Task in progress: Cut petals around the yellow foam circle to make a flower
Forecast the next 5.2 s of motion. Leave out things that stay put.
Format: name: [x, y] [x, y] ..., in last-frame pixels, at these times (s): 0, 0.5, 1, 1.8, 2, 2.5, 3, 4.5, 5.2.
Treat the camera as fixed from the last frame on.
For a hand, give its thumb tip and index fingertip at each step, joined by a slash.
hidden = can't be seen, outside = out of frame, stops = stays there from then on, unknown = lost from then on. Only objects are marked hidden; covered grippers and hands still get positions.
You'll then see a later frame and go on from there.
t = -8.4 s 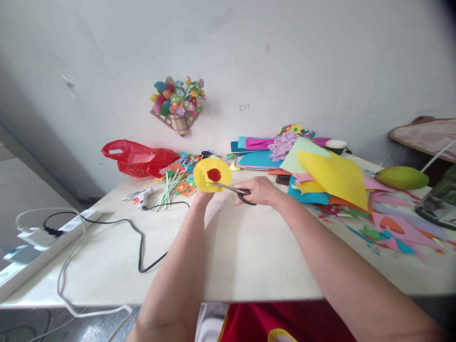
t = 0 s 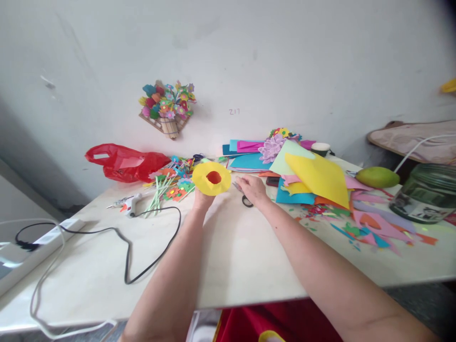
yellow foam circle with red center: [212, 178] [221, 180] [222, 178] [208, 177] [209, 176] [217, 184] [220, 185] [209, 180] [210, 182]
black-handled scissors: [244, 197] [244, 197] [244, 197] [243, 194] [245, 190] [241, 178] [239, 174] [235, 190] [235, 191]
left hand: [222, 182]/[213, 177] [227, 192]/[222, 179] [211, 174]/[213, 179] [207, 176]/[203, 174] [207, 177]/[203, 173] [216, 183]/[213, 179] [217, 186]/[218, 181] [207, 180]/[207, 180] [208, 182]/[207, 181]
right hand: [237, 178]/[238, 187] [234, 178]/[237, 183] [233, 179]/[235, 183] [250, 198]/[246, 194] [249, 194]/[247, 192] [232, 181]/[237, 176] [232, 182]/[238, 174] [233, 190]/[233, 196] [233, 192]/[233, 197]

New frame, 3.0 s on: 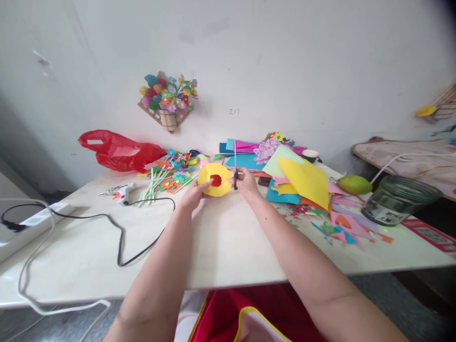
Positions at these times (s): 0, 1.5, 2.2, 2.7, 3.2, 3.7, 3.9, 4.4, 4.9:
yellow foam circle with red center: [215, 181] [205, 175] stops
black-handled scissors: [235, 171] [230, 185] stops
left hand: [212, 181]/[214, 177] [204, 175]/[203, 175] stops
right hand: [227, 178]/[233, 171] [227, 186]/[226, 192] [227, 188]/[227, 193] [227, 190]/[229, 195] [227, 191]/[231, 196] [227, 192]/[231, 196] [226, 192]/[231, 196] [227, 191]/[227, 194] [227, 191]/[227, 193]

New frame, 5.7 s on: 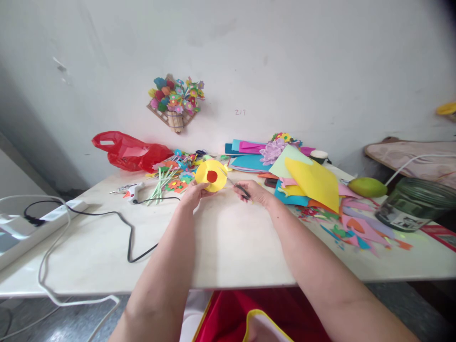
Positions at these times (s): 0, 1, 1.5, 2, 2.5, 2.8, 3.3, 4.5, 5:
left hand: [210, 184]/[210, 178] [206, 177]/[204, 172] stops
right hand: [232, 189]/[236, 194] [234, 190]/[234, 194] [234, 191]/[235, 196] [235, 194]/[237, 199] [235, 196]/[236, 199] stops

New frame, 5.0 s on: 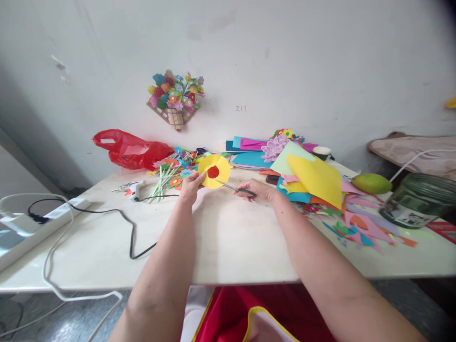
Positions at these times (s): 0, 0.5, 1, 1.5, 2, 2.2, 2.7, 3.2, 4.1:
yellow foam circle with red center: [214, 172] [213, 172] [206, 167] [216, 169] [219, 170] [220, 170] [219, 174] [219, 173] [211, 169]
left hand: [206, 173]/[208, 173] [205, 172]/[207, 173] [199, 170]/[200, 170] [211, 174]/[211, 170] [215, 176]/[215, 172] [216, 177]/[216, 173] [215, 174]/[217, 175] [214, 172]/[216, 174] [208, 170]/[209, 171]
right hand: [236, 195]/[234, 197] [235, 197]/[234, 198] [236, 201]/[235, 199] [237, 196]/[237, 196] [233, 181]/[231, 183] [234, 181]/[232, 182] [234, 183]/[232, 185] [237, 182]/[236, 184] [239, 200]/[236, 194]

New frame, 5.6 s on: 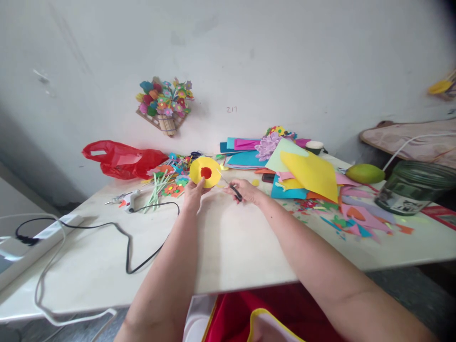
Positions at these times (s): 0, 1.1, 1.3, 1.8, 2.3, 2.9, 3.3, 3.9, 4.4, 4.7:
right hand: [223, 191]/[228, 192] [230, 191]/[237, 196] [233, 196]/[240, 199] [232, 200]/[239, 202] [232, 201]/[237, 202] [231, 200]/[232, 202] stops

